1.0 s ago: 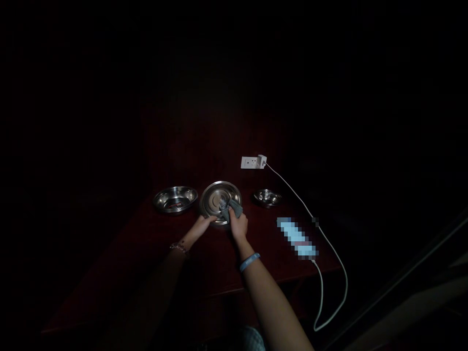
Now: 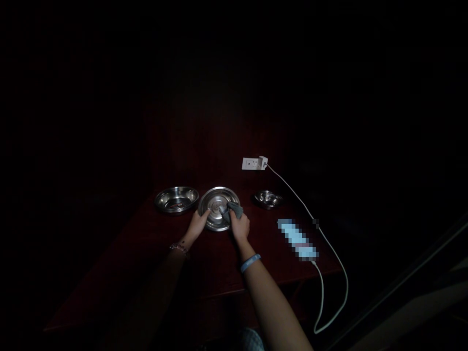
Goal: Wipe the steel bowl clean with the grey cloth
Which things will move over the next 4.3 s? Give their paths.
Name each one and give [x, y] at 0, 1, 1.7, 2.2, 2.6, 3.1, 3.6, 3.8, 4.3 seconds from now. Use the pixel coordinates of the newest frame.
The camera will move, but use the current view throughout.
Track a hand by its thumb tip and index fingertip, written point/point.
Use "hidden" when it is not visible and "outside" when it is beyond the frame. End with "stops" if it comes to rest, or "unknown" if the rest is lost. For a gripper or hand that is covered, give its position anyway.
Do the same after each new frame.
left hand: [210, 208]/[210, 204] [216, 209]/[210, 198] [211, 209]/[209, 195] [208, 210]/[209, 198] [203, 212]/[205, 205] unknown

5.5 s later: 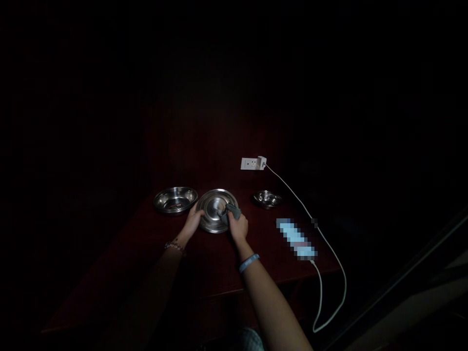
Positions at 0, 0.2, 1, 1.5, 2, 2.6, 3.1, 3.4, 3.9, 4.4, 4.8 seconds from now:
medium round steel bowl: [218, 211] [217, 211] [218, 208] [219, 207] [220, 206] [219, 205] [217, 209] [216, 214] [217, 213] [218, 208] [224, 203]
left hand: [204, 211]/[207, 200] [204, 212]/[207, 199] [208, 206]/[208, 200] [211, 209]/[210, 201] [214, 210]/[207, 197] [212, 210]/[209, 200] [207, 211]/[207, 201] [205, 209]/[207, 206] [206, 208]/[209, 205] [208, 207]/[207, 199] [222, 219]/[220, 207]

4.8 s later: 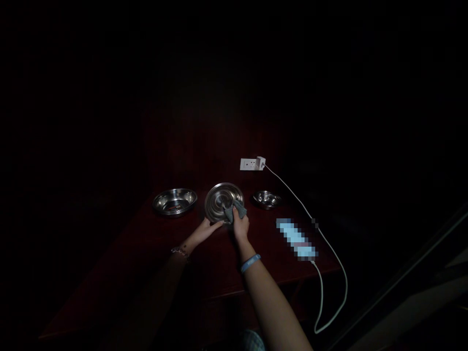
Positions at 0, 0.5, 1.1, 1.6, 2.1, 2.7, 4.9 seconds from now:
left hand: [223, 220]/[220, 207] [217, 215]/[217, 206] [214, 215]/[216, 206] [211, 211]/[211, 203] [210, 211]/[209, 202] [210, 211]/[209, 202] [210, 214]/[211, 206]
right hand: [234, 207]/[233, 208] [230, 208]/[229, 210] [234, 208]/[234, 209] [226, 210]/[225, 214] [225, 211]/[223, 217] [225, 211]/[223, 217] [229, 211]/[230, 216]

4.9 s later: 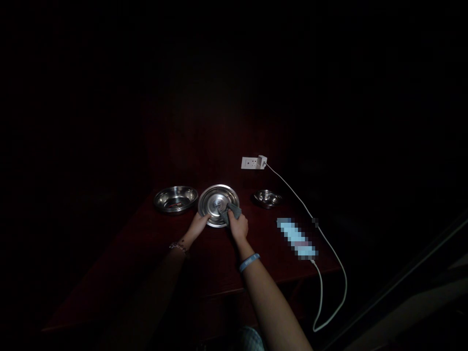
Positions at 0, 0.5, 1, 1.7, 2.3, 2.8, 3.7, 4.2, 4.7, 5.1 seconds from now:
left hand: [211, 213]/[212, 205] [212, 212]/[213, 204] [212, 211]/[212, 204] [212, 213]/[213, 204] [214, 213]/[214, 204] [211, 209]/[206, 195] [218, 215]/[215, 199] unknown

